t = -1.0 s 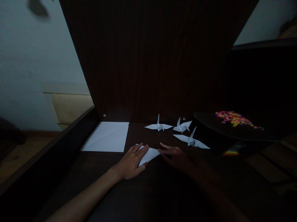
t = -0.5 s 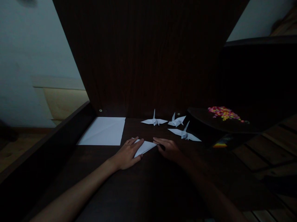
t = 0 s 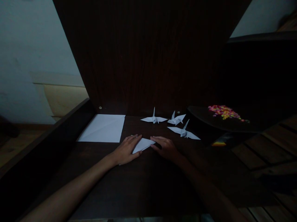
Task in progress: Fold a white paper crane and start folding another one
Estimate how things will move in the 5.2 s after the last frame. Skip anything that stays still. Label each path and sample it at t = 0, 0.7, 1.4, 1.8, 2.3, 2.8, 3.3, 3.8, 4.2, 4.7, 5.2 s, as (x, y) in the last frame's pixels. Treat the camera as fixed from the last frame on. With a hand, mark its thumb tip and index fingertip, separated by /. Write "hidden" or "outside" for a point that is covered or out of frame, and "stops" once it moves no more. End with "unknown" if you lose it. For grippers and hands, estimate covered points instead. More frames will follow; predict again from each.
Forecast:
partly folded white origami paper: (143, 144) (142, 145) (141, 146) (137, 149) (137, 150) (137, 148) (137, 150) (140, 153) (144, 159) (145, 159) (147, 155)
left hand: (141, 152)/(143, 137) (142, 150)/(141, 136) (142, 151)/(143, 136) (133, 138)/(139, 133) (132, 140)/(135, 132) (137, 146)/(135, 134) (135, 148)/(137, 133) (138, 145)/(142, 137) (139, 151)/(147, 139) (144, 156)/(147, 136) (146, 158)/(144, 134)
right hand: (153, 146)/(149, 139) (151, 145)/(149, 139) (151, 143)/(149, 139) (152, 140)/(149, 139) (154, 142)/(149, 137) (154, 141)/(150, 138) (153, 142)/(150, 139) (149, 144)/(148, 140) (151, 146)/(149, 139) (150, 144)/(150, 136) (151, 141)/(155, 129)

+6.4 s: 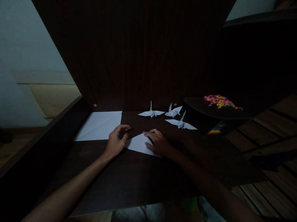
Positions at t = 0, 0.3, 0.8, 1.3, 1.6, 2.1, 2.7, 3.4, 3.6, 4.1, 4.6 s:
partly folded white origami paper: (141, 144) (148, 147) (144, 147) (142, 146) (142, 146) (140, 143) (139, 149) (140, 153) (145, 158) (140, 156) (140, 155)
left hand: (128, 133)/(130, 128) (141, 151)/(147, 145) (145, 161)/(144, 140) (143, 154)/(146, 140) (143, 152)/(140, 129) (140, 147)/(131, 122) (134, 142)/(140, 136) (133, 148)/(144, 144) (138, 160)/(149, 143) (136, 151)/(148, 149) (141, 170)/(148, 149)
right hand: (147, 143)/(144, 138) (152, 138)/(145, 134) (152, 142)/(146, 138) (147, 142)/(145, 138) (147, 143)/(144, 136) (151, 140)/(147, 138) (150, 139)/(148, 143) (150, 142)/(145, 142) (150, 142)/(146, 144) stops

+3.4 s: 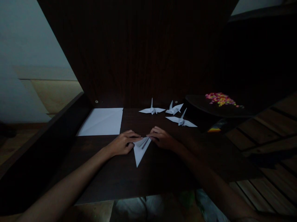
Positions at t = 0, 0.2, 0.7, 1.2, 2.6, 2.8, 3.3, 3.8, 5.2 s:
partly folded white origami paper: (141, 149) (145, 153) (140, 151) (141, 150) (142, 137) (143, 138) stops
left hand: (133, 144)/(145, 140) (138, 155)/(150, 139) (137, 146)/(148, 144) (141, 164)/(148, 144) (138, 142)/(142, 139) (139, 141)/(142, 136) (140, 142)/(145, 135) (137, 144)/(146, 137) (138, 144)/(145, 143)

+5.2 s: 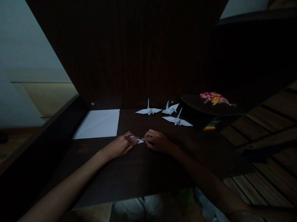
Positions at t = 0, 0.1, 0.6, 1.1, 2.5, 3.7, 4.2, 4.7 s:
left hand: (135, 145)/(142, 143) (136, 145)/(143, 143) (135, 146)/(142, 142) (137, 149)/(145, 140) (140, 143)/(143, 135) (140, 145)/(142, 136) stops
right hand: (146, 142)/(142, 142) (145, 143)/(142, 143) (143, 146)/(142, 144) (145, 140)/(146, 139) (145, 139)/(140, 134) (145, 141)/(137, 136) (143, 139)/(139, 133) (142, 137)/(141, 130)

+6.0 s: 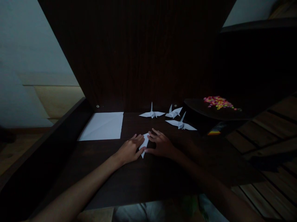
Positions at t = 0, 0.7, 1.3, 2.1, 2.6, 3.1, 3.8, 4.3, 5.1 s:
left hand: (145, 148)/(147, 140) (146, 152)/(148, 138) (144, 157)/(145, 144) (145, 167)/(147, 151) (146, 169)/(147, 154) (145, 164)/(145, 161) (143, 152)/(145, 142) (142, 150)/(146, 140) (146, 145)/(151, 140)
right hand: (145, 151)/(146, 137) (144, 149)/(144, 136) (146, 143)/(145, 134) (147, 142)/(146, 134) (145, 144)/(147, 133) (146, 143)/(150, 130) (148, 142)/(148, 139) (151, 140)/(149, 140) (145, 143)/(147, 143)

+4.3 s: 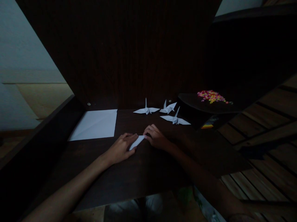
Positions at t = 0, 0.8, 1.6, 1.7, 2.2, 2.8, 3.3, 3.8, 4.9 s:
partly folded white origami paper: (137, 142) (134, 142) (133, 142) (133, 143) (131, 144) hidden hidden (138, 142) (134, 159)
left hand: (136, 147)/(141, 137) (139, 142)/(144, 136) (139, 142)/(144, 138) (139, 142)/(144, 138) (139, 141)/(144, 139) (139, 143)/(144, 140) (138, 144)/(144, 141) (138, 146)/(144, 143) (141, 147)/(141, 153)
right hand: (145, 137)/(144, 137) (139, 139)/(140, 139) (140, 138)/(140, 139) (140, 138)/(140, 139) (140, 137)/(140, 139) (141, 137)/(141, 140) (143, 137)/(142, 140) (139, 143)/(140, 141) (141, 142)/(141, 146)

